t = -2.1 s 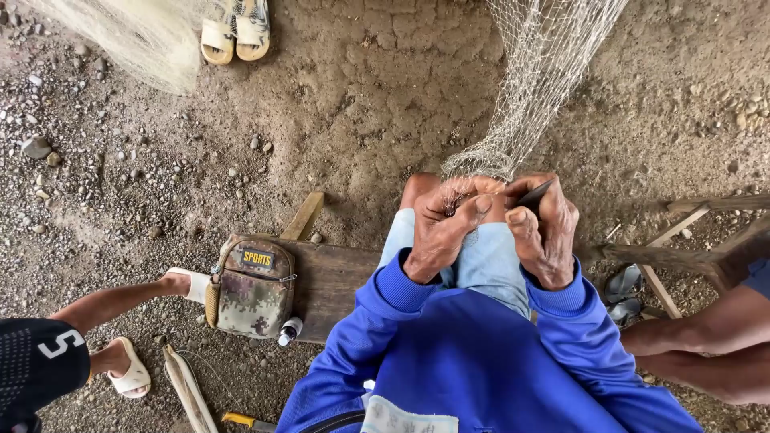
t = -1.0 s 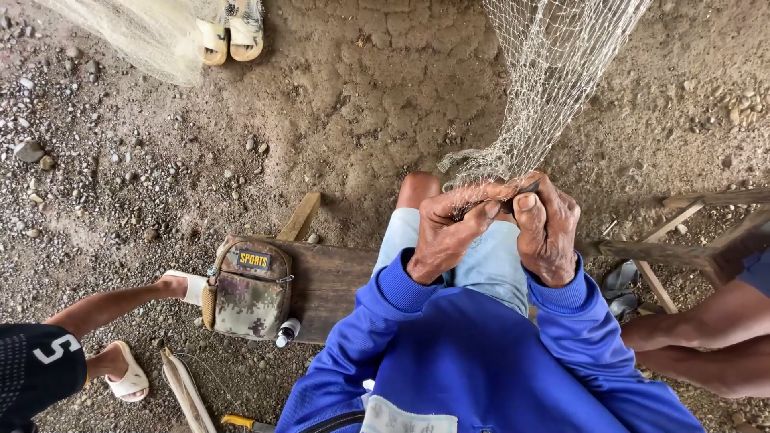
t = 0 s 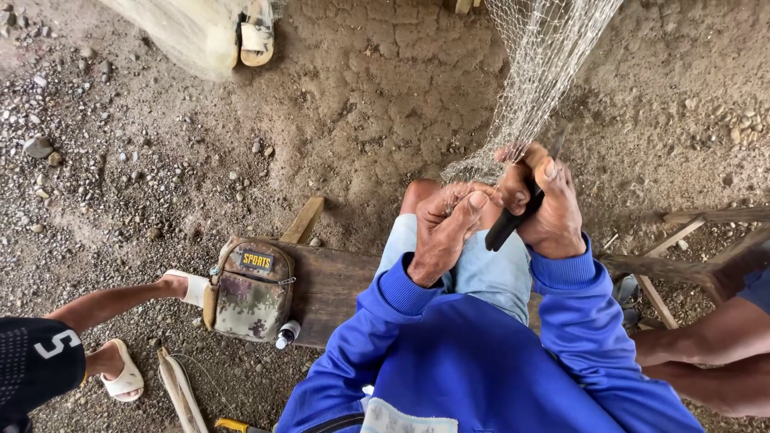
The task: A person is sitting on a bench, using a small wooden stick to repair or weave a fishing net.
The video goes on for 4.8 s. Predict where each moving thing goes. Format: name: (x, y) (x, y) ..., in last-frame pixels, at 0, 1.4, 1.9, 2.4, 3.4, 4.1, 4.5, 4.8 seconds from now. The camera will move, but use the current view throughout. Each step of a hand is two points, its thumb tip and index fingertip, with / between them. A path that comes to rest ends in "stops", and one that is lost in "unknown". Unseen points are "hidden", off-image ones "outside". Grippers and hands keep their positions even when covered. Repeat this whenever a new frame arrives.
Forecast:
white fishing net: (538, 75) (542, 75) (555, 88) (553, 96) (562, 107) stops
black-handled knife: (525, 202) (536, 168) (561, 201) (558, 219) (562, 237) (566, 227) (566, 227) (557, 228)
left hand: (487, 197)/(496, 193) (478, 194)/(492, 202) (482, 188)/(493, 194) (484, 192)/(495, 196) (491, 206)/(497, 205) (485, 209)/(491, 206) (483, 209)/(490, 207) (482, 211)/(487, 210)
right hand: (544, 165)/(500, 156) (530, 156)/(513, 134) (538, 185)/(546, 183) (529, 205)/(530, 202) (545, 222)/(544, 226) (544, 213)/(545, 216) (541, 213)/(543, 217) (533, 214)/(539, 220)

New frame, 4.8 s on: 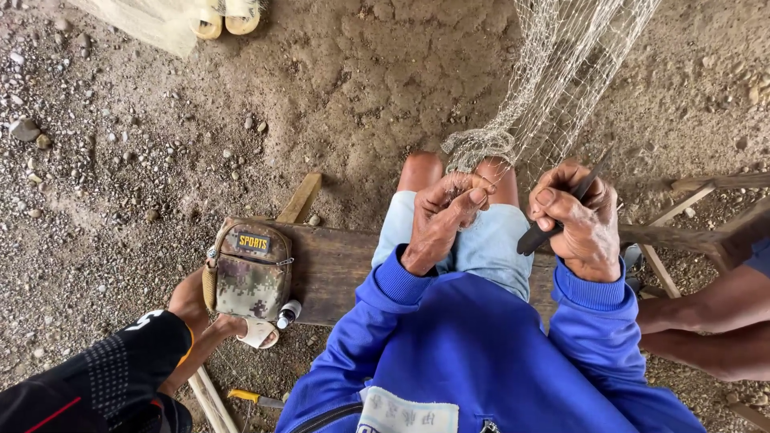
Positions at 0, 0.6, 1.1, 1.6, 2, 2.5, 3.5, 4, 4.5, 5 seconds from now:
white fishing net: (565, 75) (566, 75) (568, 74) (560, 74) (550, 76) (551, 83) (542, 87) (533, 89) (525, 82) (524, 86)
black-handled knife: (562, 208) (561, 209) (560, 209) (548, 208) (532, 204) (538, 210) (523, 228) (518, 220) (531, 336) (516, 268)
left hand: (482, 192)/(487, 190) (486, 198)/(486, 195) (488, 196)/(486, 196) (487, 189)/(483, 187) (488, 194)/(484, 192) (484, 193)/(484, 190) (483, 192)/(485, 187) (490, 201)/(483, 191) (474, 195)/(470, 193) (481, 199)/(471, 193)
right hand: (536, 193)/(542, 199) (539, 191)/(545, 197) (545, 193)/(550, 195) (521, 193)/(528, 197) (506, 193)/(510, 199) (517, 196)/(521, 200) (497, 207)/(500, 214) (482, 200)/(491, 210) (522, 307)/(488, 308) (510, 220)/(494, 211)

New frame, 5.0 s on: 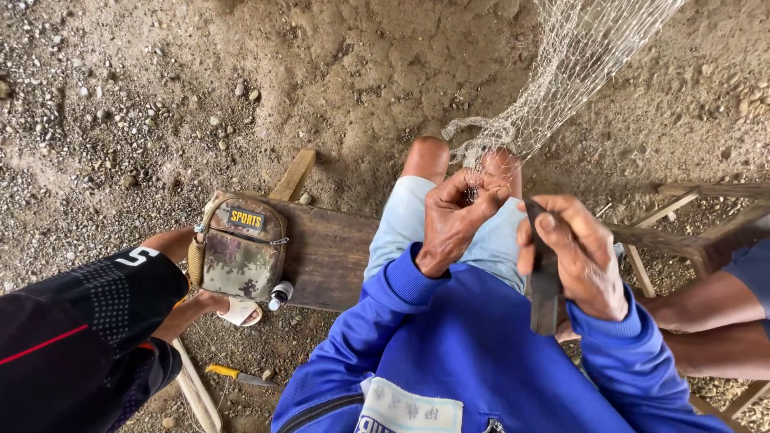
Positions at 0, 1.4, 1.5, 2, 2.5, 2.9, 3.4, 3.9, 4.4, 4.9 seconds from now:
white fishing net: (570, 75) (554, 73) (554, 73) (553, 74) (540, 73) (548, 67) (552, 80) (544, 80) stops
black-handled knife: (543, 267) (540, 249) (540, 249) (541, 250) (540, 252) (556, 256) (548, 261) (540, 254) stops
right hand: (542, 217)/(523, 206) (521, 193)/(509, 171) (520, 194)/(507, 172) (519, 193)/(508, 173) (517, 192)/(507, 172) (541, 194)/(531, 169) (525, 204)/(512, 180) (514, 200)/(503, 176) stops

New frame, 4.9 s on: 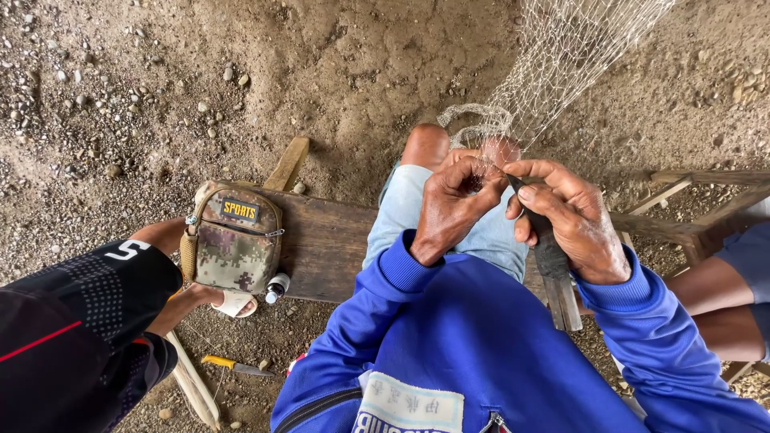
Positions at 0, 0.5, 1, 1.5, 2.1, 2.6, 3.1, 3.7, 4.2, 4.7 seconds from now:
white fishing net: (557, 70) (560, 70) (575, 65) (592, 60) (565, 60) (582, 29) (683, 10) (721, 8) outside outside
black-handled knife: (545, 247) (543, 247) (563, 246) (539, 282) hidden hidden hidden hidden hidden hidden
thin wooden netting needle: hidden hidden hidden (490, 103) hidden hidden hidden (671, 229) (679, 214) outside
left hand: (503, 181)/(498, 179) (501, 180)/(496, 181) (519, 182)/(512, 173) (533, 179)/(532, 166) (522, 182)/(533, 187) (506, 201)/(517, 203) (556, 193)/(561, 198) (659, 111)/(668, 111) (550, 90)/(576, 91) (527, 116)/(547, 120)
right hand: (523, 191)/(512, 169) (519, 190)/(511, 168) (555, 183)/(547, 155) (541, 244)/(545, 239) (492, 192)/(525, 116) (499, 153)/(498, 151) (567, 178)/(569, 167) (583, 193)/(585, 190) (582, 182)/(580, 173) outside

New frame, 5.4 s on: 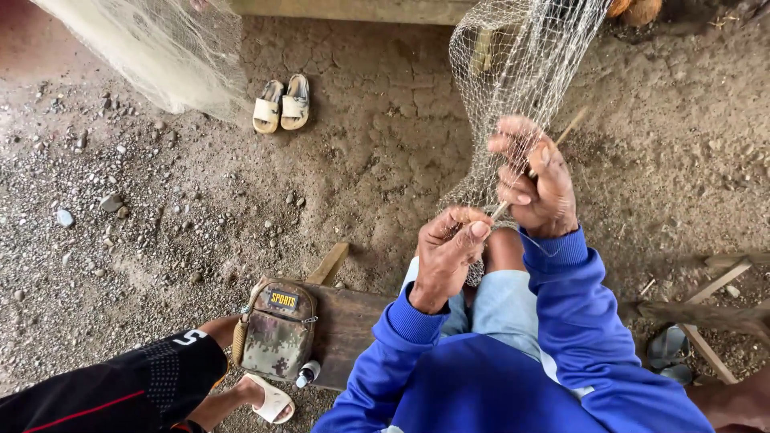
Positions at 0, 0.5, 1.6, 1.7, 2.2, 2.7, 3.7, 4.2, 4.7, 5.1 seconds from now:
white fishing net: (517, 102) (522, 112) (548, 119) (547, 123) (545, 132) (535, 136) (525, 143) (525, 140) (536, 152) (531, 161)
thin wooden netting needle: (539, 164) (575, 186) (580, 232) (582, 235) (576, 246) (568, 250) (567, 250) (606, 324) (647, 403) (565, 418)
left hand: (484, 225)/(487, 221) (477, 218)/(484, 218) (501, 210)/(506, 215) (503, 211)/(510, 216) (507, 213)/(514, 218) (506, 211)/(512, 221) (496, 212)/(504, 224) (498, 224)/(507, 231) (507, 239)/(515, 249) (504, 249)/(513, 256)
right hand: (535, 152)/(508, 119) (533, 177)/(526, 177) (542, 222)/(542, 212) (541, 228)/(545, 220) (537, 236)/(547, 233) (525, 239)/(538, 230) (526, 235)/(537, 231) (545, 317)/(557, 300) outside outside

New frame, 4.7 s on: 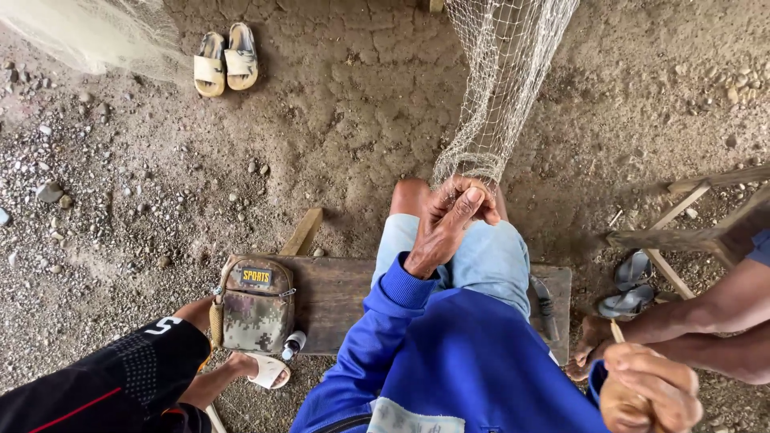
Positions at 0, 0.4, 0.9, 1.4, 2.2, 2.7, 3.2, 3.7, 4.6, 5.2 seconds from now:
white fishing net: (503, 90) (498, 102) (525, 95) (515, 101) (498, 111) (514, 111) (506, 111) (508, 110) (513, 109) (521, 116)
thin wooden netting needle: (623, 346) (544, 367) hidden hidden (516, 224) (507, 218) (427, 325) (384, 347) (396, 356) (392, 350)
left hand: (477, 194)/(486, 204) (474, 205)/(485, 211) (491, 215)/(500, 220) (485, 212)/(496, 220) (477, 215)/(490, 215) (491, 218)/(504, 222) (482, 218)/(493, 219) (485, 217)/(496, 215) (495, 221)/(499, 212) (514, 231)/(503, 222)
right hand: (630, 401)/(629, 372) (585, 421)/(550, 398) (463, 338)/(438, 339) (557, 299)/(532, 281) (533, 234)/(527, 225) (513, 223)/(525, 204) (406, 392)/(397, 374) (458, 368)/(428, 368) (367, 391)/(348, 409) (333, 422)/(292, 420)

